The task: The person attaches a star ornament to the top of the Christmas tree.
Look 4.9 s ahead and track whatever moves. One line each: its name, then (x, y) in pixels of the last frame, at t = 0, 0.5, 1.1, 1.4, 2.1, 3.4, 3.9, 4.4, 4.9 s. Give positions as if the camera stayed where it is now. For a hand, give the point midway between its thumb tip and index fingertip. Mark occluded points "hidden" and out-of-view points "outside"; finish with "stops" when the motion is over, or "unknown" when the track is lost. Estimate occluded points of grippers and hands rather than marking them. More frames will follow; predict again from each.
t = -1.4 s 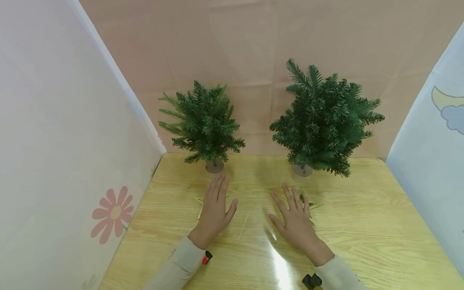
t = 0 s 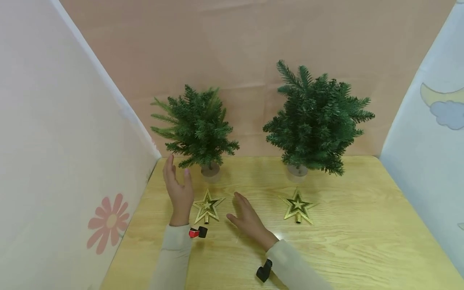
gold star tree topper: (207, 207) (207, 207) (207, 207) (207, 207) (207, 207) (212, 208) (215, 208) (216, 205) (222, 200)
right hand: (234, 205) (228, 208) (225, 210) (225, 210) (222, 206) (220, 213) (223, 215) (224, 212) (228, 206)

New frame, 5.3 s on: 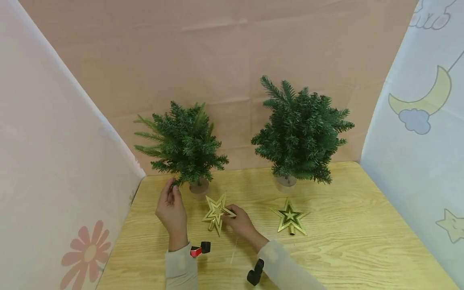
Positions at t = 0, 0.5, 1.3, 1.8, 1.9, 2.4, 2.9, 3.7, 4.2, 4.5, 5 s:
gold star tree topper: (217, 212) (218, 210) (226, 197) (230, 189) (230, 188) (233, 180) (230, 174) (218, 159) (212, 146) (208, 139) (203, 131)
right hand: (224, 215) (227, 213) (234, 200) (240, 193) (241, 192) (243, 185) (243, 178) (236, 162) (231, 147) (227, 140) (222, 129)

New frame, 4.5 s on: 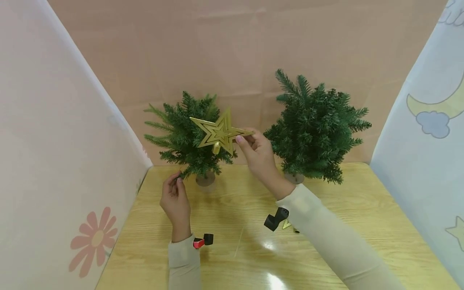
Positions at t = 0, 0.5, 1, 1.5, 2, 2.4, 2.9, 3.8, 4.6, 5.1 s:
gold star tree topper: (220, 133) (216, 124) (218, 112) (217, 102) (211, 90) (205, 84) (199, 76) (194, 78) (193, 78) (194, 82)
right hand: (239, 134) (235, 124) (237, 113) (237, 103) (232, 92) (226, 86) (219, 78) (214, 76) stops

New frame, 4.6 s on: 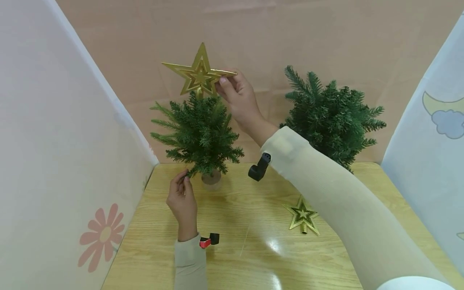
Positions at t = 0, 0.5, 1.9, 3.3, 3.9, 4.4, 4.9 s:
gold star tree topper: (200, 76) (201, 80) (200, 86) (201, 88) (203, 88) (202, 88) (199, 87)
right hand: (220, 73) (221, 76) (221, 83) (222, 83) (223, 82) (220, 83) (216, 87)

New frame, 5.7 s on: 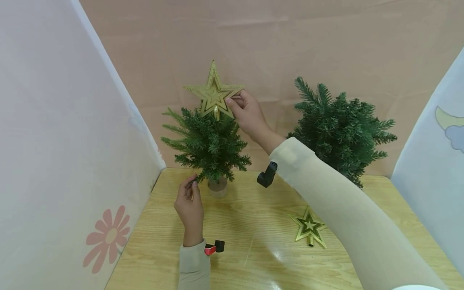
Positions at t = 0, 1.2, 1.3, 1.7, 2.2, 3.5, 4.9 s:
right hand: (230, 98) (232, 98) (232, 98) (229, 101) (222, 108) (226, 112) (227, 115)

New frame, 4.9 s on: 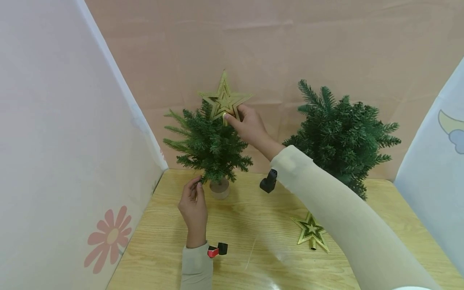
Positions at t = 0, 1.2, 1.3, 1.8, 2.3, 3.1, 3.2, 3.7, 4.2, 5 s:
left hand: (202, 182) (201, 183) (201, 183) (201, 183) (201, 183) (197, 179) (196, 180) (217, 187) (243, 188) (255, 199)
right hand: (231, 116) (227, 110) (228, 109) (228, 109) (230, 106) (241, 109) (245, 110) (268, 132) (281, 171) (308, 207)

